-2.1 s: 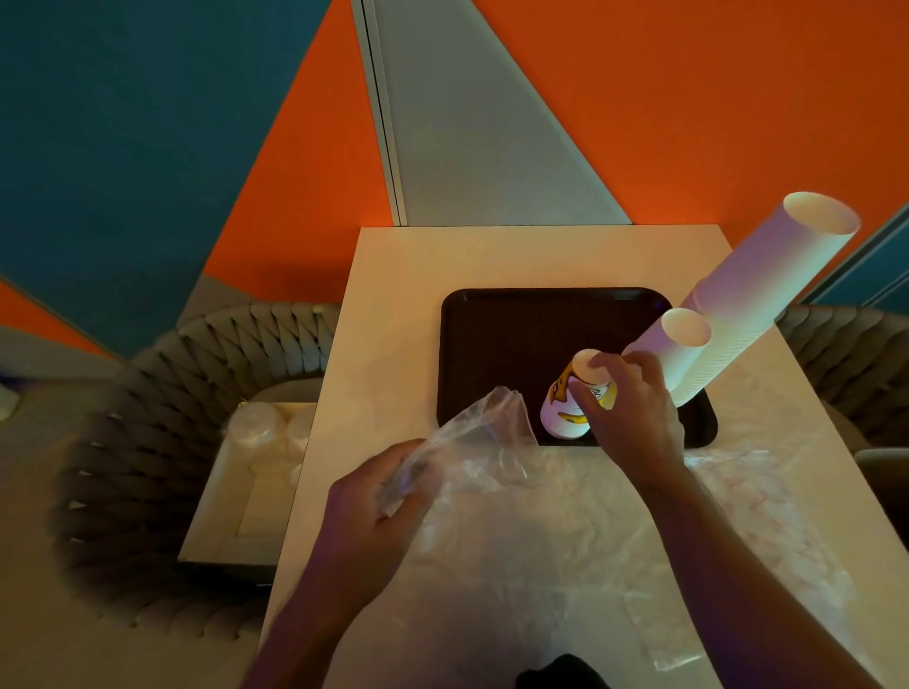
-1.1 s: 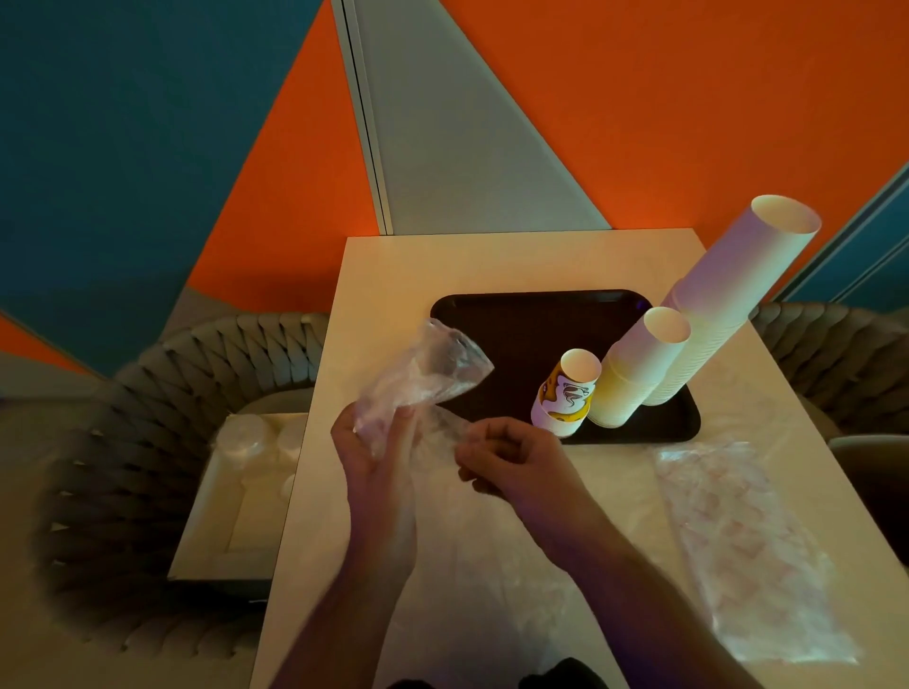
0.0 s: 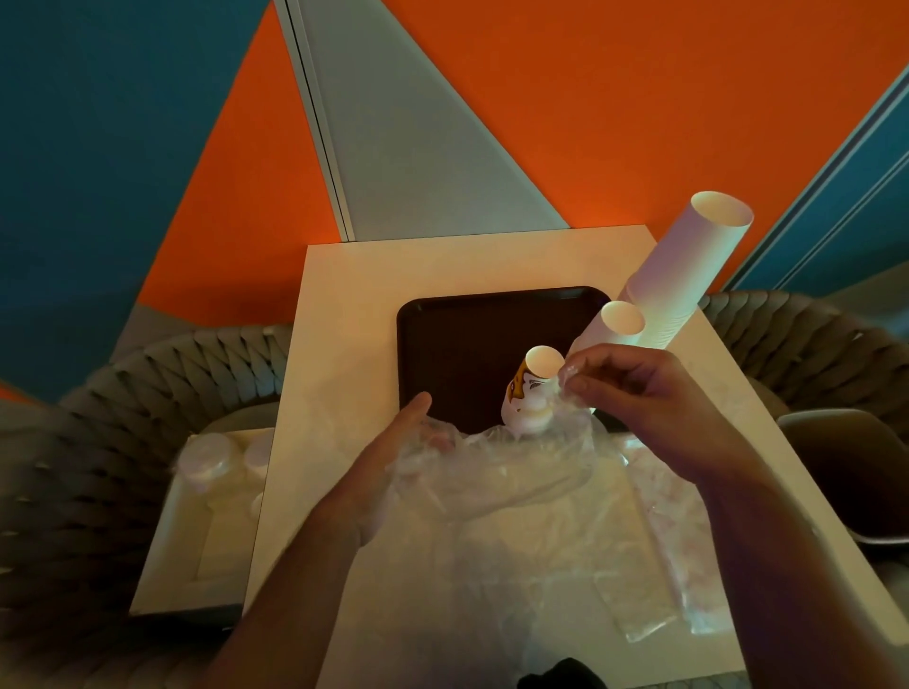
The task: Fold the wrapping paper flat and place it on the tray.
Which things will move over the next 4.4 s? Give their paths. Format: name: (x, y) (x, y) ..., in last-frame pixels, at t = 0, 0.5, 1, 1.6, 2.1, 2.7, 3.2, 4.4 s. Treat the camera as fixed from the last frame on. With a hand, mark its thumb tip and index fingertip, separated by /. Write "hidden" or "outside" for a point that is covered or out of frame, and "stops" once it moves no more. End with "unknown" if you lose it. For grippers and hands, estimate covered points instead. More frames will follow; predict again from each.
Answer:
empty clear plastic bag: (497, 462) (492, 419) (468, 401) (463, 397) (453, 414) (443, 417) (432, 425) (649, 463)
left hand: (438, 396)/(462, 435) (370, 379)/(403, 398) (392, 382)/(412, 398) (363, 406)/(378, 412) (354, 406)/(367, 412) (352, 436)/(362, 406) (345, 493)/(353, 380) (637, 525)/(600, 415)
right hand: (572, 383)/(562, 377) (613, 368)/(630, 361) (552, 413)/(539, 385) (546, 457)/(533, 356) (538, 422)/(531, 370) (537, 452)/(528, 359) (522, 486)/(518, 369) (695, 478)/(683, 469)

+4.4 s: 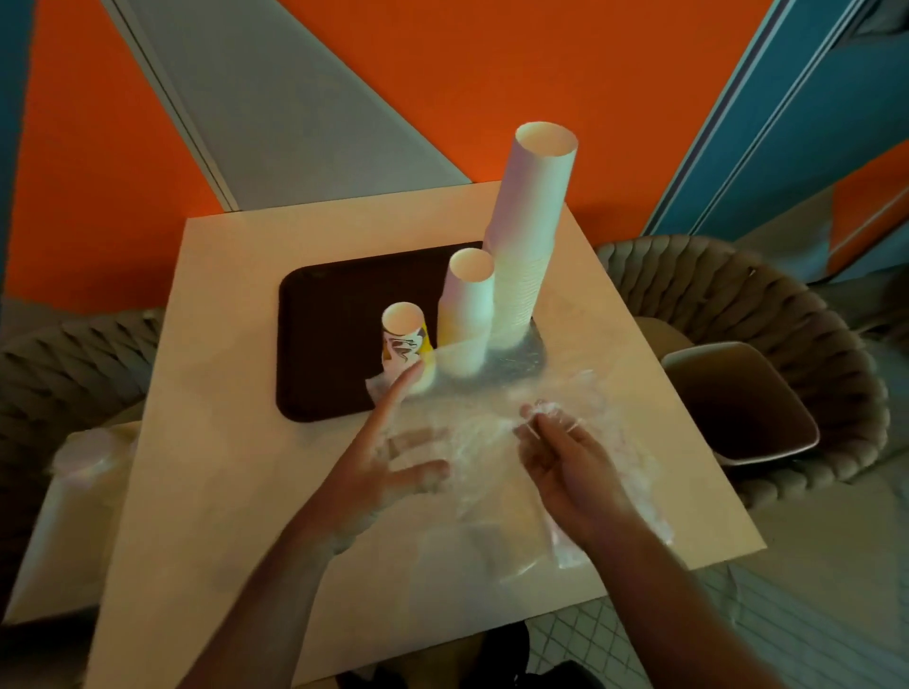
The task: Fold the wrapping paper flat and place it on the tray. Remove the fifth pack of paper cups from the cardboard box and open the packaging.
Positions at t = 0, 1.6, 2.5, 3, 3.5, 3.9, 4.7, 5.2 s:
empty clear plastic bag: (476, 409) (580, 444) (586, 450) (589, 454) (591, 452) (573, 462) stops
left hand: (456, 472)/(427, 365) (536, 432)/(534, 403) unknown
right hand: (537, 419)/(530, 412) (569, 495)/(573, 449) unknown

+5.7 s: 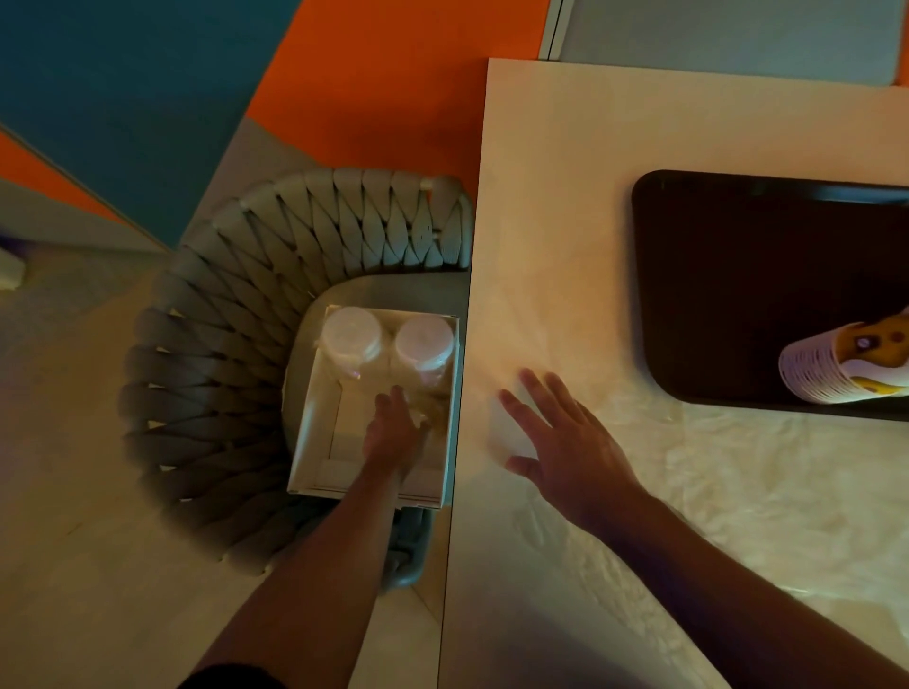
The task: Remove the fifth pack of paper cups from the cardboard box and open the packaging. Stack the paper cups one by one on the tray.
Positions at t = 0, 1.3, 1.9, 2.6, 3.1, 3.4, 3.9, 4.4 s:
plastic-wrapped pack of yellow cups: (418, 420) (493, 505) outside outside outside outside outside outside
left hand: (432, 419)/(409, 400) (502, 581)/(456, 478) outside outside outside outside outside outside
right hand: (504, 457)/(501, 381) (534, 517)/(529, 474) outside outside outside outside outside outside

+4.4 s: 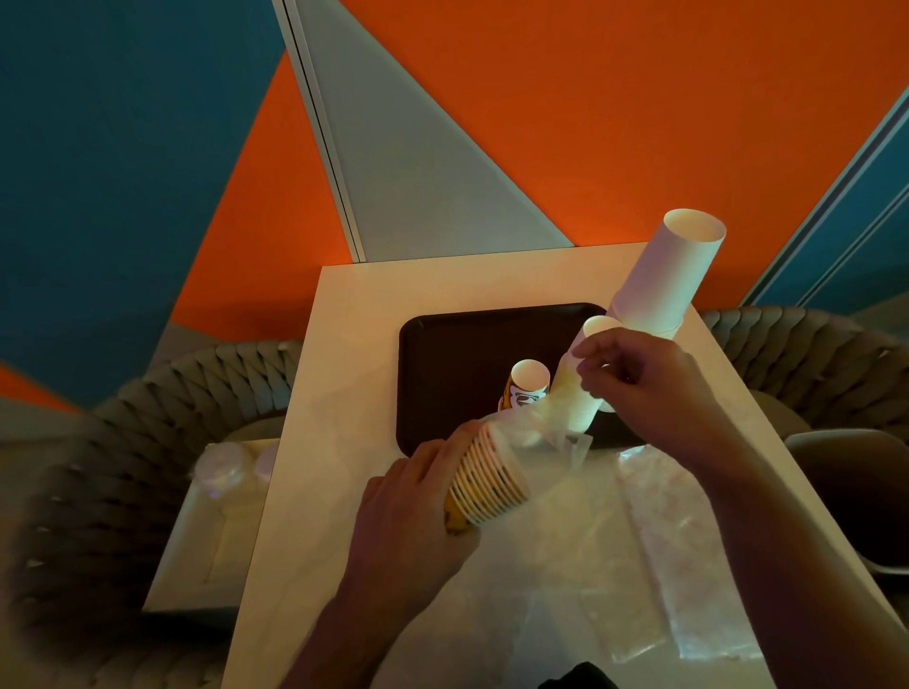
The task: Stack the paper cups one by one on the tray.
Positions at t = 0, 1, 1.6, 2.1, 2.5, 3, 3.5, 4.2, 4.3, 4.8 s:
plastic-wrapped pack of yellow cups: (484, 479) (453, 479) (440, 482) (437, 481) (430, 482) (418, 464) (419, 456) (393, 466) stops
yellow printed paper cup: hidden hidden hidden (452, 459) (466, 439) (478, 420) (483, 426) (527, 362) (519, 372) (518, 392)
left hand: (492, 525)/(472, 421) (463, 530)/(440, 418) (457, 535)/(428, 434) (459, 525)/(434, 419) (451, 517)/(427, 416) (444, 504)/(414, 400) (445, 498)/(405, 397) (422, 503)/(371, 407) stops
right hand: (586, 369)/(573, 356) (494, 458)/(480, 445) (518, 457)/(491, 412) (469, 480)/(476, 477) (491, 446)/(498, 445) (505, 453)/(530, 422) (464, 480)/(473, 414) (513, 380)/(542, 322) (509, 382)/(529, 338) (519, 402)/(518, 356)

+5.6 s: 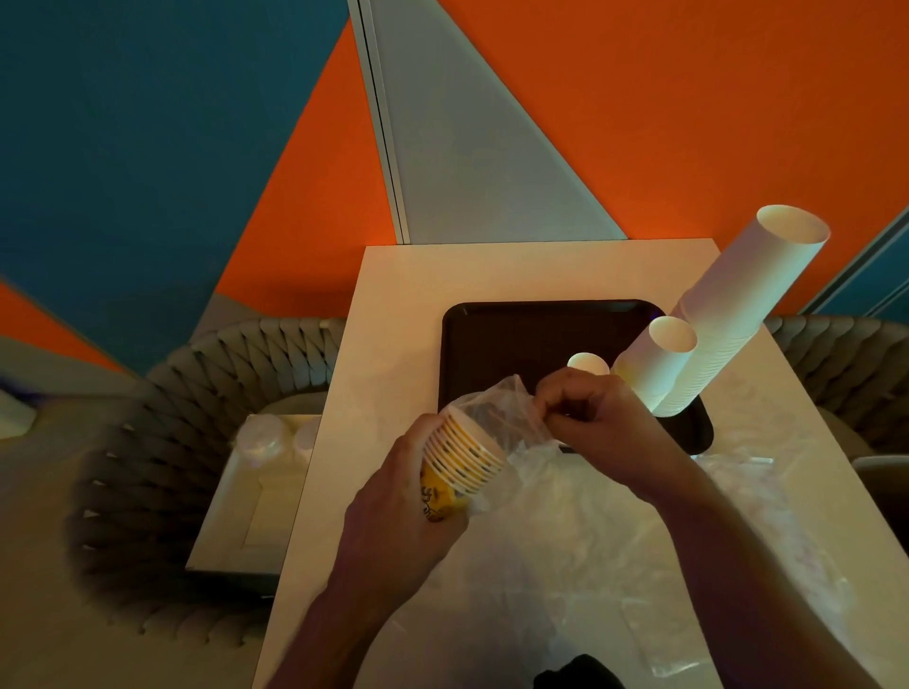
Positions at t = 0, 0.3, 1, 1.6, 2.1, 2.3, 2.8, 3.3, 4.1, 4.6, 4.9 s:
plastic-wrapped pack of yellow cups: (460, 460) (463, 467) (467, 476) (455, 458) (444, 457) (444, 462) (442, 463) (445, 461) (460, 475) (436, 472) (436, 467)
yellow printed paper cup: hidden hidden (524, 432) (550, 408) (605, 361) (618, 344) (582, 386) (580, 379) stops
yellow printed paper cup: hidden hidden hidden hidden hidden hidden hidden hidden (477, 442) (501, 412) (519, 413)
left hand: (477, 506)/(445, 416) (483, 513)/(453, 419) (491, 512)/(468, 419) (497, 493)/(442, 393) (483, 496)/(426, 395) (482, 501)/(426, 401) (479, 501)/(425, 404) (477, 502)/(426, 425) (496, 515)/(467, 421) (474, 512)/(431, 422) (477, 500)/(439, 426)
right hand: (538, 425)/(529, 423) (516, 451)/(498, 447) (518, 452)/(542, 450) (532, 463)/(544, 369) (573, 374)/(606, 328) (592, 359)/(638, 295) (592, 388)/(575, 343) (600, 377)/(580, 341) (474, 464)/(459, 435) (534, 444)/(541, 375) (525, 471)/(523, 400)

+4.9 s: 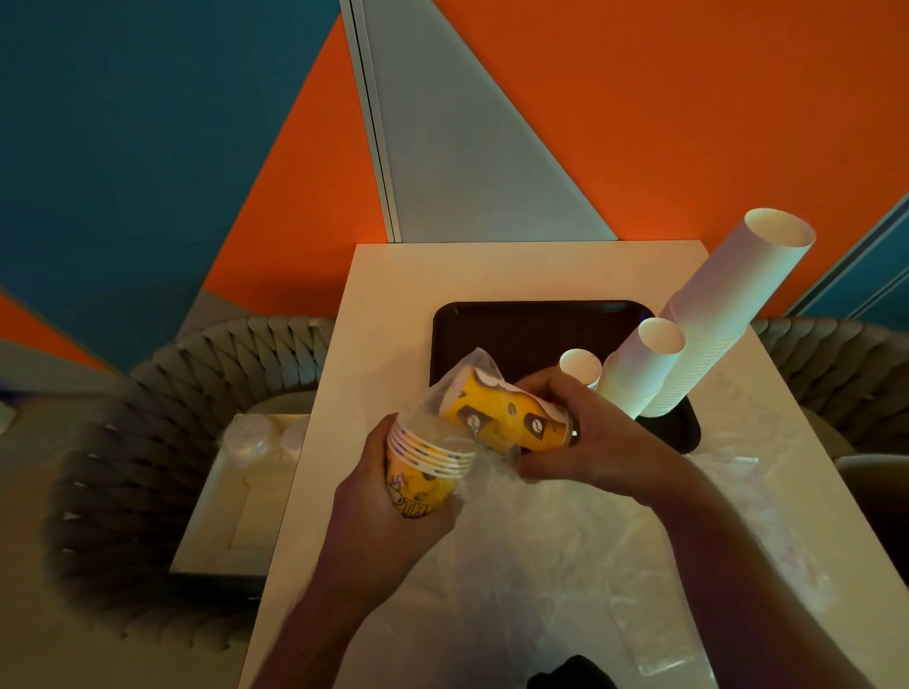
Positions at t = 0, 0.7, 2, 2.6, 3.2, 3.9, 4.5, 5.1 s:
plastic-wrapped pack of yellow cups: (425, 469) (416, 462) (421, 471) (437, 481) (441, 489) (438, 487) (435, 474) (434, 478)
yellow printed paper cup: (508, 415) (563, 394) (567, 385) (570, 381) (570, 381) (570, 381) (570, 381) hidden
yellow printed paper cup: hidden hidden hidden (451, 456) (476, 439) (502, 436) (593, 337) (574, 379)
left hand: (466, 502)/(428, 427) (450, 501)/(410, 420) (453, 510)/(404, 437) (476, 517)/(439, 432) (472, 526)/(438, 434) (475, 532)/(436, 430) (473, 514)/(425, 426) (471, 518)/(423, 429)
right hand: (514, 473)/(513, 401) (541, 420)/(566, 359) (564, 386)/(566, 372) (464, 470)/(463, 460) (497, 465)/(495, 406) (495, 493)/(490, 425) (564, 369)/(609, 299) (569, 386)/(585, 353)

